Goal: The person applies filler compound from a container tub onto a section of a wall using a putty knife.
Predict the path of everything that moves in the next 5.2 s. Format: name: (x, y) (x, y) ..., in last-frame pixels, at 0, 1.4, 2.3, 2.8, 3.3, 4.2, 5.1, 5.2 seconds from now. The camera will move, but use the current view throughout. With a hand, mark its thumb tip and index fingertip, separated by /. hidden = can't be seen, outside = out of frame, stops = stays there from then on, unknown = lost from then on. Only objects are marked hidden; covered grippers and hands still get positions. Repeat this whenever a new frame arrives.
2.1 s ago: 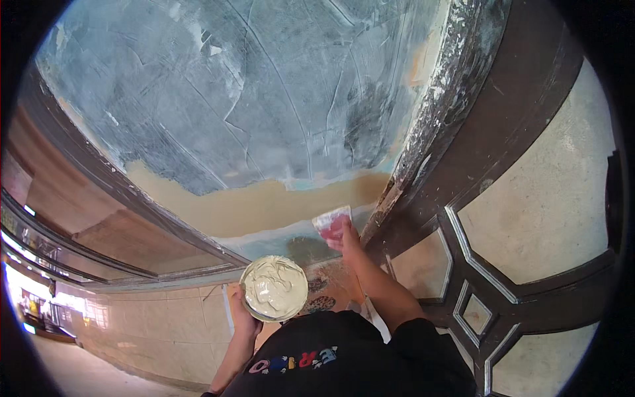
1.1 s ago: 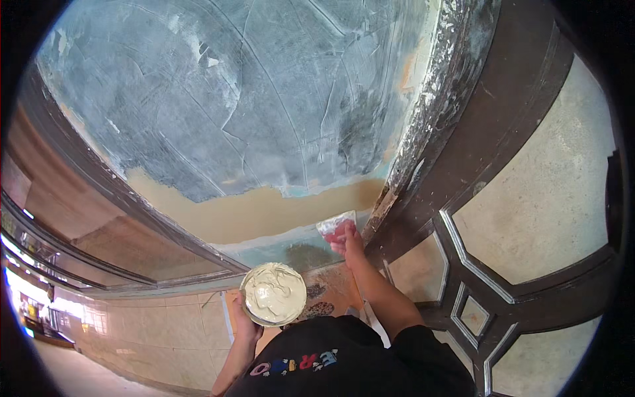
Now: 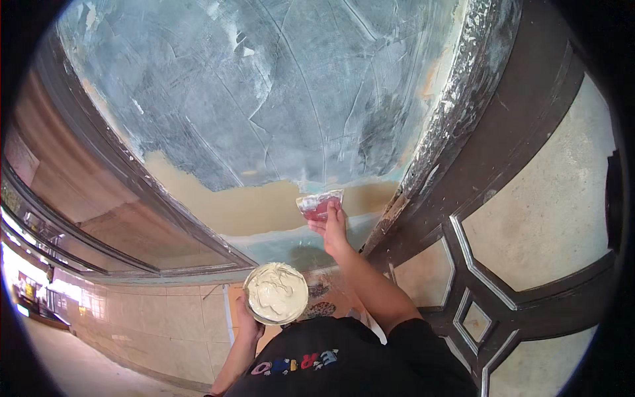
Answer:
round tub of cream filler: (276, 294) (258, 298) (279, 293) (304, 290) (317, 286) (299, 286) (314, 292) (309, 293)
red plastic putty knife: (319, 206) (310, 239) (349, 267) (359, 226) (364, 209) (363, 232) (372, 215) (370, 223)
left hand: (241, 291)/(261, 283) (221, 296)/(241, 288) (242, 289)/(261, 282) (271, 289)/(287, 279) (286, 285)/(300, 275) (265, 282)/(283, 274) (282, 289)/(299, 280) (277, 290)/(294, 282)
right hand: (331, 205)/(327, 205) (317, 233)/(312, 234) (357, 264)/(353, 265) (363, 227)/(362, 231) (369, 208)/(366, 211) (370, 231)/(367, 233) (383, 212)/(375, 216) (380, 220)/(373, 223)

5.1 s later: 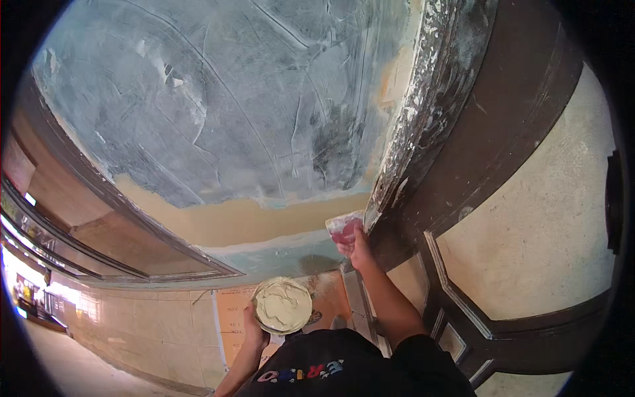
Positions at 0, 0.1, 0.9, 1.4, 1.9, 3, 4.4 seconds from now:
round tub of cream filler: (282, 306) (277, 306) (264, 306) (274, 280) (281, 279) (247, 291) (227, 297)
red plastic putty knife: (345, 227) (343, 235) (328, 261) (334, 226) (308, 229) (315, 238) (303, 241)
left hand: (249, 302)/(267, 294) (244, 303)/(263, 295) (230, 305)/(249, 295) (230, 285)/(255, 267) (245, 291)/(263, 274) (216, 291)/(235, 281) (197, 291)/(216, 285)
right hand: (356, 224)/(349, 227) (353, 232)/(347, 235) (336, 262)/(339, 258) (347, 236)/(353, 224) (325, 254)/(322, 250) (322, 244)/(326, 240) (315, 239)/(317, 246)

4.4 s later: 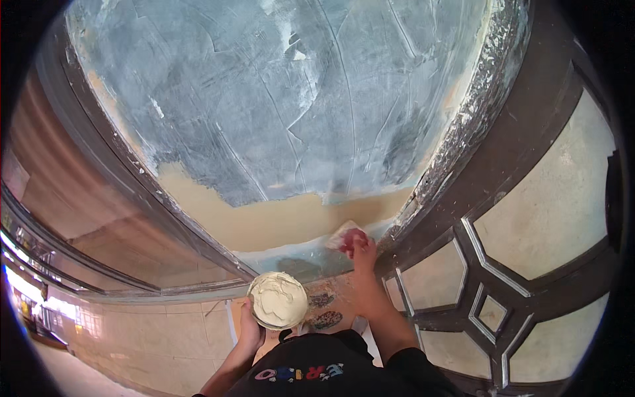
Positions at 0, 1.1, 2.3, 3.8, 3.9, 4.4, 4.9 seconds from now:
round tub of cream filler: (278, 301) (271, 299) (313, 294) (284, 307) (280, 309) (255, 314) (253, 309)
red plastic putty knife: (347, 237) (333, 228) (370, 258) (304, 243) (293, 225) (291, 251) (289, 254)
left hand: (245, 297)/(263, 289) (241, 296)/(258, 288) (283, 297)/(293, 287) (255, 314)/(268, 302) (250, 314)/(262, 303) (227, 316)/(241, 307) (226, 308)/(240, 300)
right hand: (360, 234)/(361, 242) (341, 228)/(338, 228) (378, 253)/(375, 256) (310, 245)/(307, 245) (301, 230)/(297, 228) (300, 252)/(296, 253) (298, 254)/(291, 258)

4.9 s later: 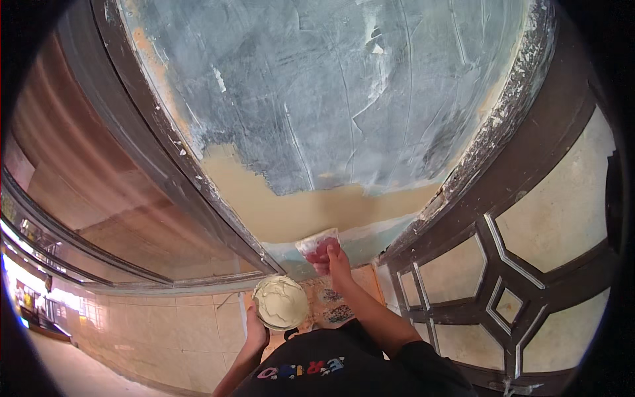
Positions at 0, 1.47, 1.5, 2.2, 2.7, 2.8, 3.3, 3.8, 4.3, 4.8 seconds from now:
round tub of cream filler: (280, 303) (274, 311) (275, 310) (294, 301) (297, 306) (304, 302) (319, 301) (337, 293) (366, 267) (368, 270)
red plastic putty knife: (319, 246) (277, 248) (272, 244) (326, 226) (346, 238) (331, 234) (405, 224) (416, 211) (408, 234) (404, 223)
left hand: (252, 302)/(267, 293) (247, 311)/(261, 303) (248, 309)/(262, 302) (266, 297)/(281, 292) (270, 304)/(282, 300) (277, 299)/(291, 295) (293, 303)/(304, 294) (311, 296)/(321, 287) (334, 269)/(345, 260) (339, 276)/(347, 265)
right hand: (328, 246)/(320, 250) (294, 255)/(299, 253) (289, 250)/(294, 247) (339, 228)/(342, 225) (356, 238)/(359, 238) (343, 237)/(347, 236) (409, 228)/(413, 228) (421, 214)/(421, 213) (416, 223)/(413, 220) (416, 231)/(416, 222)

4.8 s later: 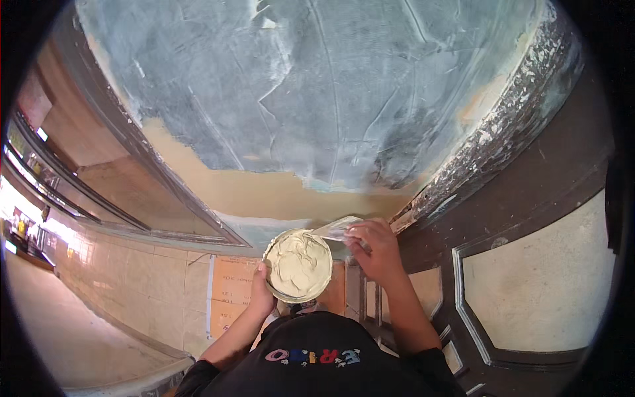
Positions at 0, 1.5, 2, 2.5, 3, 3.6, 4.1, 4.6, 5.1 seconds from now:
round tub of cream filler: (297, 266) (284, 286) (287, 289) (265, 287) (246, 278) (243, 276) stops
red plastic putty knife: (337, 229) (305, 255) (347, 231) (317, 190) (311, 195) (317, 179) (316, 176) (293, 193) (273, 179)
left hand: (260, 262)/(280, 254) (259, 274)/(276, 268) (255, 282)/(272, 276) (232, 282)/(248, 277) (219, 271)/(236, 266) (216, 264)/(234, 263) (215, 259)/(231, 259) stops
right hand: (350, 243)/(352, 233) (306, 285)/(303, 279) (364, 228)/(367, 216) (332, 198)/(331, 183) (328, 203)/(325, 191) (328, 190)/(325, 178) (330, 187)/(329, 176) (311, 196)/(310, 187) (287, 190)/(281, 180)

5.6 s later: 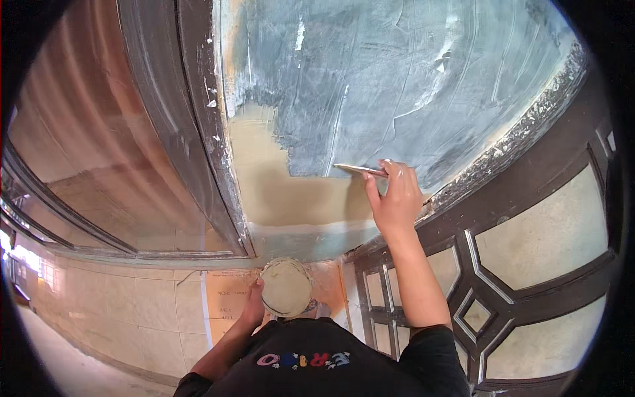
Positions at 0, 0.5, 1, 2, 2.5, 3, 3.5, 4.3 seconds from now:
round tub of cream filler: (286, 288) (286, 288) (286, 291) (268, 293) (248, 306) (281, 290) (333, 285) (342, 273)
red plastic putty knife: (360, 170) (321, 187) (290, 210) (324, 242) (298, 243) (342, 263) (361, 268) (405, 236)
left hand: (258, 279)/(270, 275) (259, 280)/(271, 276) (257, 284)/(270, 279) (238, 292)/(250, 284) (220, 306)/(231, 296) (251, 288)/(265, 279) (303, 279)/(314, 271) (308, 278)/(319, 263)
right hand: (372, 174)/(380, 163) (341, 192)/(344, 180) (313, 210)/(311, 201) (336, 246)/(338, 244) (302, 244)/(301, 243) (352, 264)/(349, 262) (368, 261)/(362, 258) (415, 236)/(411, 233)

